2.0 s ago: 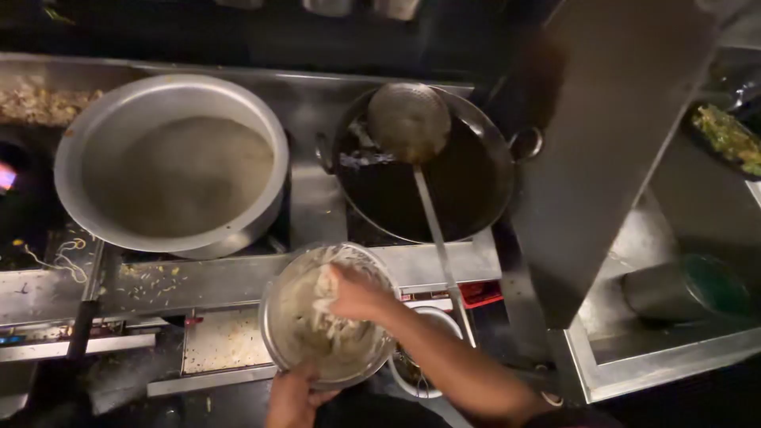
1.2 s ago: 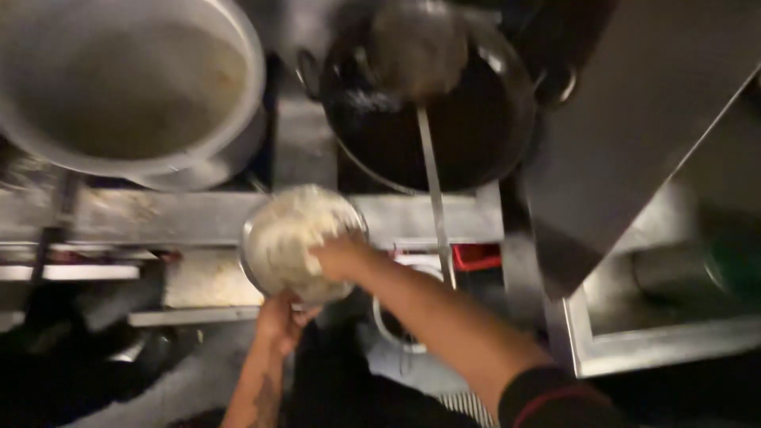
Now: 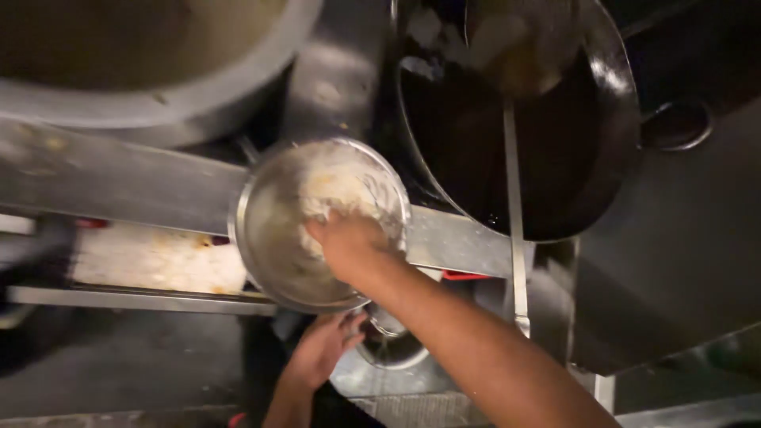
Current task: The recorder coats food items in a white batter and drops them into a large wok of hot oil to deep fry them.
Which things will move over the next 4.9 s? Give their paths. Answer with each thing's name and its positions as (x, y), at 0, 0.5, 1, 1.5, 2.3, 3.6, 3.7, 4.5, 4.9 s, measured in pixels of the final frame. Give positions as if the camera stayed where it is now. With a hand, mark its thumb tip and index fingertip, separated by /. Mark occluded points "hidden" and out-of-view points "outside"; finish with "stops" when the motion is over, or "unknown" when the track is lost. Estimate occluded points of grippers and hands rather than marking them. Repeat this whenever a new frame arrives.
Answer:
steel mixing bowl: (320, 226) (304, 251) (304, 299) (288, 307) (311, 322) (268, 288) (270, 278) (287, 255) (308, 261)
batter-coated vegetable strips: (337, 204) (296, 243) (308, 285) (284, 282) (324, 305) (268, 299) (276, 280) (292, 260) (317, 264)
left hand: (338, 312)/(350, 298) (279, 314)/(288, 288) (258, 369)/(273, 326) (242, 381)/(230, 329) outside/(280, 368) (213, 367)/(226, 319) (218, 361)/(237, 329) (230, 332)/(240, 284) (248, 338)/(250, 278)
right hand: (336, 252)/(307, 224) (317, 253)/(316, 205) (272, 319)/(256, 274) (237, 352)/(249, 262) (349, 295)/(335, 244) (291, 361)/(280, 319) (314, 321)/(301, 267) (331, 303)/(303, 259) (340, 304)/(339, 261)

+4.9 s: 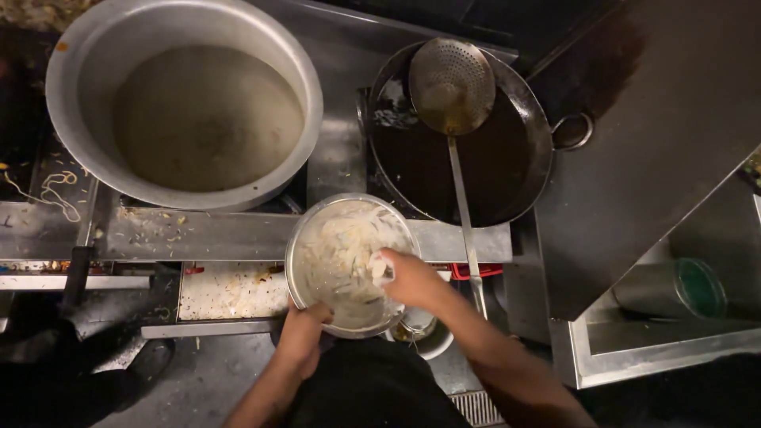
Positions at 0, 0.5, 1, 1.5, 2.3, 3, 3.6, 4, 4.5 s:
steel mixing bowl: (353, 265) (351, 258) (364, 199) (361, 193) (372, 220) (382, 246) (371, 202) (363, 205) (350, 205)
batter-coated vegetable strips: (359, 264) (358, 255) (364, 198) (368, 189) (372, 214) (406, 239) (384, 196) (364, 203) (353, 205)
left hand: (327, 314)/(321, 282) (330, 296)/(331, 281) (362, 250)/(358, 243) (428, 252)/(430, 249) (365, 260)/(367, 250) (360, 295)/(357, 294) (352, 257)/(356, 241) (344, 255)/(347, 244) (335, 255)/(331, 243)
right hand: (377, 285)/(372, 261) (369, 271)/(366, 255) (384, 212)/(372, 201) (387, 209)/(375, 202) (384, 213)/(374, 196) (426, 259)/(416, 241) (421, 199)/(404, 183) (449, 136)/(442, 133) (427, 119)/(427, 111)

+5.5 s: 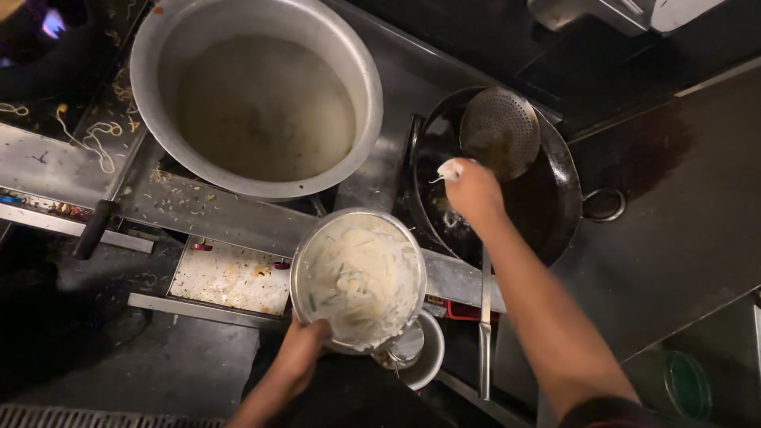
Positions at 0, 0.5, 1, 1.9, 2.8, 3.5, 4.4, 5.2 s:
steel mixing bowl: (358, 281) (370, 280) (373, 280) (368, 272) (360, 272) (370, 271) (370, 270) (406, 282)
batter-coated vegetable strips: (359, 279) (373, 274) (382, 288) (372, 271) (363, 272) (373, 271) (380, 279) (424, 286)
left hand: (328, 329)/(322, 299) (343, 322)/(341, 297) (339, 326)/(342, 300) (335, 318)/(333, 289) (328, 318)/(322, 287) (339, 315)/(332, 282) (342, 314)/(344, 292) (367, 320)/(368, 289)
right hand: (446, 172)/(443, 168) (369, 318)/(355, 299) (398, 298)/(393, 272) (464, 237)/(461, 224) (467, 232)/(468, 213) (475, 222)/(473, 208) (395, 299)/(384, 272) (436, 298)/(429, 275)

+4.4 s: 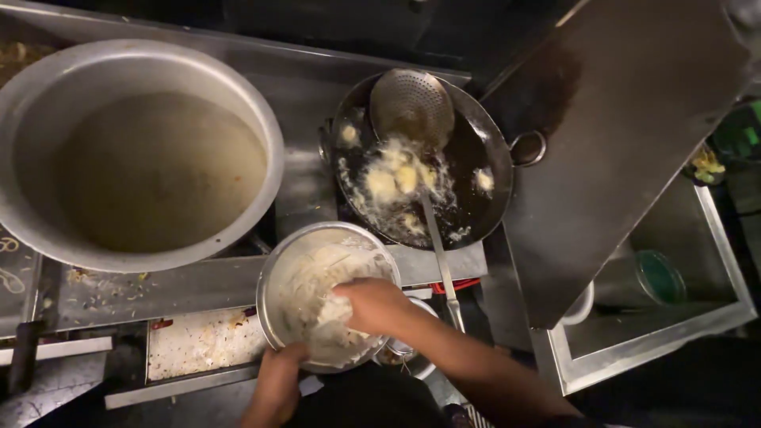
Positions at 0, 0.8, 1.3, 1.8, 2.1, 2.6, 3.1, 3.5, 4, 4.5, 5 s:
steel mixing bowl: (328, 297) (363, 301) (377, 279) (324, 289) (304, 298) (308, 295) (310, 297) (309, 299) (337, 283) (328, 297) (321, 298)
batter-coated vegetable strips: (333, 304) (375, 300) (384, 278) (333, 286) (315, 295) (319, 293) (321, 295) (318, 296) (349, 282) (326, 305) (320, 311)
left hand: (305, 349)/(307, 326) (328, 350)/(328, 316) (343, 322)/(341, 293) (295, 347)/(295, 321) (276, 359)/(276, 341) (279, 355)/(277, 334) (281, 355)/(275, 331) (281, 356)/(275, 334) (306, 337)/(313, 313) (300, 352)/(307, 322) (292, 348)/(291, 322)
right hand: (353, 321)/(336, 296) (388, 309)/(379, 287) (447, 282)/(437, 272) (449, 231)/(441, 223) (451, 227)/(446, 217) (461, 218)/(460, 210) (476, 205)/(474, 200) (480, 203)/(478, 195) (445, 226)/(425, 214) (347, 328)/(324, 314) (327, 347)/(314, 310)

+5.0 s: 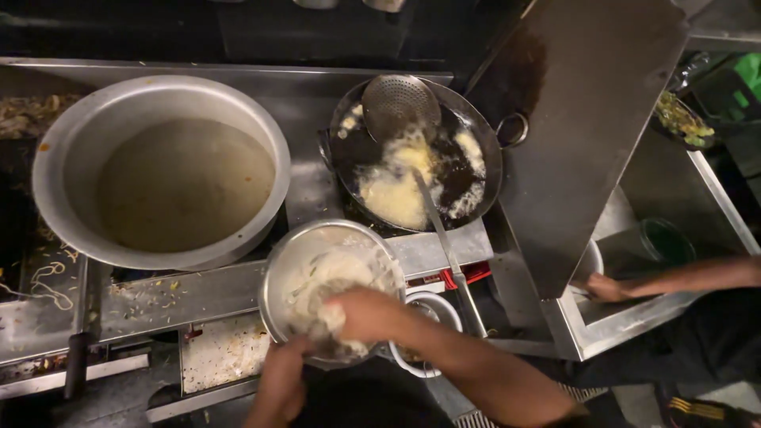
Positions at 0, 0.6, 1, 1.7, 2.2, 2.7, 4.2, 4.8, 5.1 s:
steel mixing bowl: (332, 292) (329, 288) (322, 287) (311, 275) (324, 269) (333, 272) (349, 252) (346, 255) (342, 254)
batter-coated vegetable strips: (332, 303) (344, 278) (334, 287) (316, 271) (327, 265) (336, 269) (356, 253) (347, 258) (351, 259)
left hand: (308, 341)/(304, 318) (307, 343)/(302, 317) (301, 342)/(290, 308) (298, 329)/(287, 301) (317, 322)/(306, 293) (327, 328)/(305, 307) (331, 296)/(316, 277) (325, 298)/(325, 286) (319, 296)/(318, 286)
right hand: (342, 336)/(326, 303) (351, 270)/(338, 255) (362, 292)/(339, 277) (360, 179)/(349, 169) (364, 166)/(354, 151) (358, 132)/(354, 135) (377, 252)/(360, 233) (383, 273)/(363, 266) (387, 275)/(365, 263)

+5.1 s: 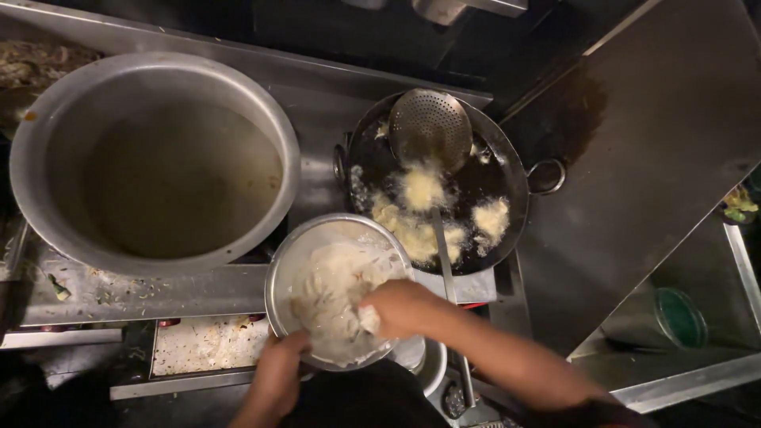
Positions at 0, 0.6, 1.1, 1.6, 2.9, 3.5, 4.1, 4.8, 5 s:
steel mixing bowl: (339, 291) (339, 290) (340, 298) (345, 297) (350, 281) (351, 280) (359, 297) (376, 300) (373, 302)
batter-coated vegetable strips: (347, 303) (348, 291) (343, 295) (348, 296) (348, 280) (347, 280) (374, 308) (388, 301) (382, 305)
left hand: (305, 336)/(306, 320) (308, 340)/(303, 315) (308, 356)/(298, 322) (314, 354)/(299, 320) (320, 332)/(307, 298) (317, 323)/(315, 297) (320, 363)/(329, 347) (334, 346)/(340, 327) (334, 343)/(343, 328)
right hand: (381, 330)/(361, 309) (380, 261)/(373, 241) (386, 178)/(383, 171) (387, 164)/(394, 154) (346, 277)/(334, 237) (352, 314)/(358, 285) (389, 332)/(376, 307) (418, 302)/(401, 276) (427, 315)/(402, 310)

